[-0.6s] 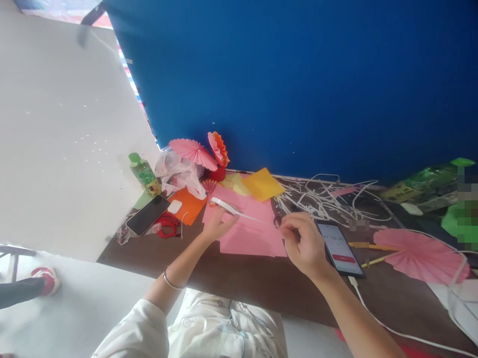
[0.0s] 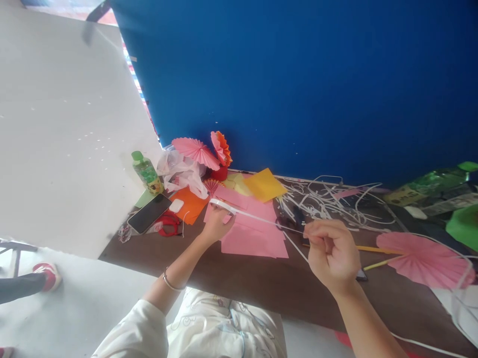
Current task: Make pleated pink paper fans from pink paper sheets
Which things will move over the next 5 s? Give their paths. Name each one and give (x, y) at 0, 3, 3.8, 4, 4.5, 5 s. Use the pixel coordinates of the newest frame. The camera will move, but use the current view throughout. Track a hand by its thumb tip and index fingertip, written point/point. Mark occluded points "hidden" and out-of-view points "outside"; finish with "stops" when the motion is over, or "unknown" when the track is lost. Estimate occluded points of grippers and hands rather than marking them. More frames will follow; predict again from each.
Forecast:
white double-sided tape roll: (223, 206) (210, 206) (228, 206) (229, 207) (225, 207) (205, 202)
white strip of double-sided tape: (269, 222) (245, 223) (249, 220) (265, 256) (251, 251) (276, 254)
left hand: (236, 218)/(237, 220) (223, 213)/(222, 214) (238, 218)/(236, 212) (240, 218)/(239, 212) (239, 219)/(235, 213) (208, 216)/(209, 217)
right hand: (312, 234)/(310, 235) (271, 230)/(274, 234) (244, 218)/(242, 220) (245, 219)/(244, 222) (242, 219)/(238, 221) (268, 220)/(268, 223)

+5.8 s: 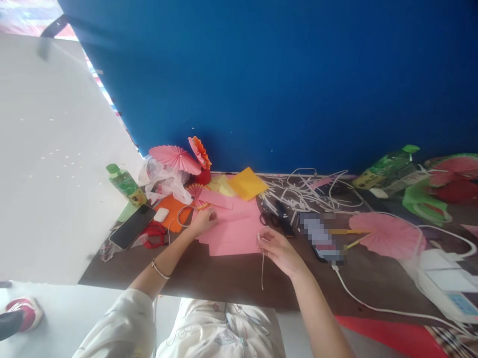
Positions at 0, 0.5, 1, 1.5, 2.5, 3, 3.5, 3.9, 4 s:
narrow pleated pink paper strip: (230, 218) (230, 206) (233, 204) (235, 208) stops
white strip of double-sided tape: (262, 266) (236, 216) (239, 211) stops
left hand: (219, 221)/(216, 219) (227, 221)/(227, 220) (229, 224)/(230, 222) (229, 225)/(231, 224) (229, 225)/(231, 224) (229, 223)/(229, 224) (229, 223)/(223, 222) stops
right hand: (259, 240)/(261, 237) (237, 217)/(245, 198) (234, 217)/(254, 196) (235, 217)/(254, 197) (234, 216)/(253, 197) (234, 216)/(252, 198) stops

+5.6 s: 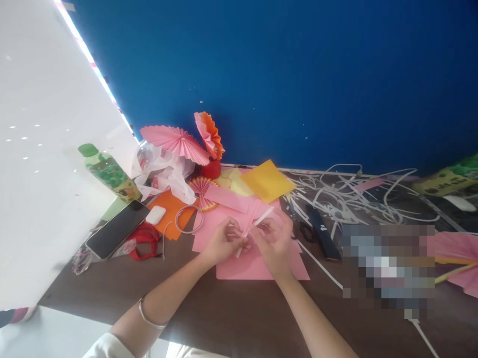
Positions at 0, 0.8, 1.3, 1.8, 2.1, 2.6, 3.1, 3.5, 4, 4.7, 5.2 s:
narrow pleated pink paper strip: (247, 224) (246, 229) (243, 236) (243, 237) (242, 239) (244, 240) (243, 247) (239, 241) (236, 249) (231, 247) (232, 247)
white strip of double-sided tape: (258, 220) (245, 238) (241, 249) (238, 255) (235, 255) (235, 256) (237, 255) (239, 244) (234, 253) (228, 254) (228, 257)
left hand: (251, 237)/(236, 231) (252, 239)/(247, 236) (252, 239)/(246, 239) (253, 238)/(248, 240) (250, 236)/(248, 244) (252, 239)/(248, 246) (253, 243)/(247, 250) (251, 236)/(253, 238) (249, 233)/(250, 240) (244, 228)/(246, 230) (245, 228)/(248, 230)
right hand: (252, 227)/(273, 208) (251, 226)/(268, 206) (248, 228)/(264, 205) (251, 227)/(264, 207) (250, 228)/(268, 206) (253, 227)/(269, 204) (258, 221)/(259, 220) (256, 225)/(258, 220) (260, 230)/(255, 229) (252, 236)/(245, 231) (255, 233)/(252, 231)

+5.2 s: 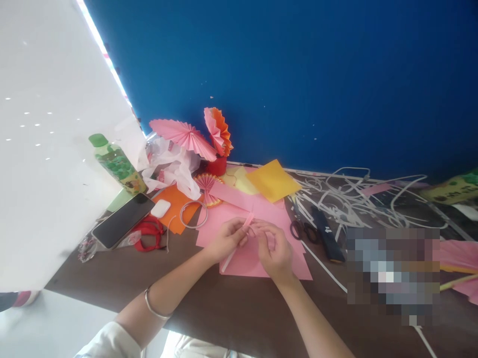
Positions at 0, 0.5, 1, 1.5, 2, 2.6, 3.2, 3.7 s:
narrow pleated pink paper strip: (238, 244) (240, 247) (236, 253) (235, 253) (238, 242) (225, 254) stops
white strip of double-sided tape: (233, 253) (240, 247) (233, 259) (232, 259) (250, 231) hidden hidden hidden
left hand: (251, 225)/(254, 228) (257, 229)/(254, 236) (255, 229)/(252, 235) (254, 228)/(256, 231) (250, 232)/(253, 241) (242, 223)/(246, 230) (253, 231)/(252, 234) (246, 224)/(236, 234)
right hand: (261, 231)/(258, 229) (264, 223)/(264, 225) (259, 226)/(260, 225) (258, 231)/(253, 227) (257, 231)/(256, 231) (280, 223)/(278, 227) (268, 228)/(254, 229) (264, 231)/(247, 227)

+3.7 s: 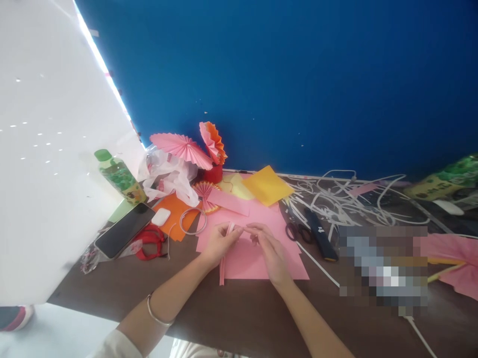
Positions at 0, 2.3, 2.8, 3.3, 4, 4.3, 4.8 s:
narrow pleated pink paper strip: (224, 256) (232, 259) (239, 246) (237, 234) (261, 217) (263, 218) (263, 211)
white strip of double-sided tape: hidden (232, 262) (238, 243) (237, 233) (261, 217) (263, 218) (263, 211)
left hand: (242, 227)/(234, 238) (235, 222)/(246, 225) (225, 213)/(236, 213) (221, 209)/(231, 206) (250, 242)/(248, 242) (250, 239)/(248, 244) (246, 232)/(245, 237)

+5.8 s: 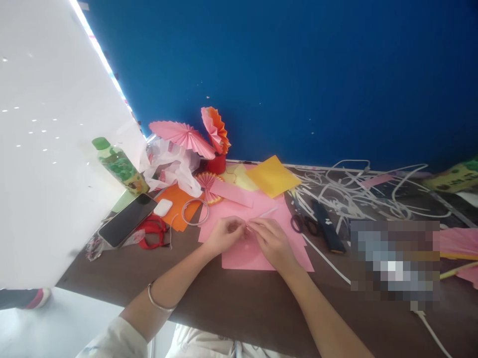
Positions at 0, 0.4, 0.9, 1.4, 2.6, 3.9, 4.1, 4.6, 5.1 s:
narrow pleated pink paper strip: (260, 216) (262, 219) (261, 220) (260, 218) (250, 213) (254, 213) (260, 214) (257, 213) (253, 215)
white strip of double-sided tape: (263, 214) (266, 217) (265, 219) (263, 217) (251, 210) (255, 209) (267, 210) (292, 202) (340, 197)
left hand: (247, 226)/(248, 229) (248, 225)/(247, 229) (247, 227)/(247, 229) (245, 228)/(247, 230) (248, 228)/(248, 232) (246, 229)/(247, 230) (243, 228)/(244, 228) (236, 219)/(234, 219) (234, 220)/(232, 221)
right hand: (255, 228)/(246, 225) (256, 229)/(246, 225) (253, 230)/(246, 225) (254, 232)/(244, 226) (253, 229)/(244, 225) (252, 227)/(245, 224) (258, 222)/(253, 221) (308, 200)/(306, 198) (342, 190)/(340, 183)

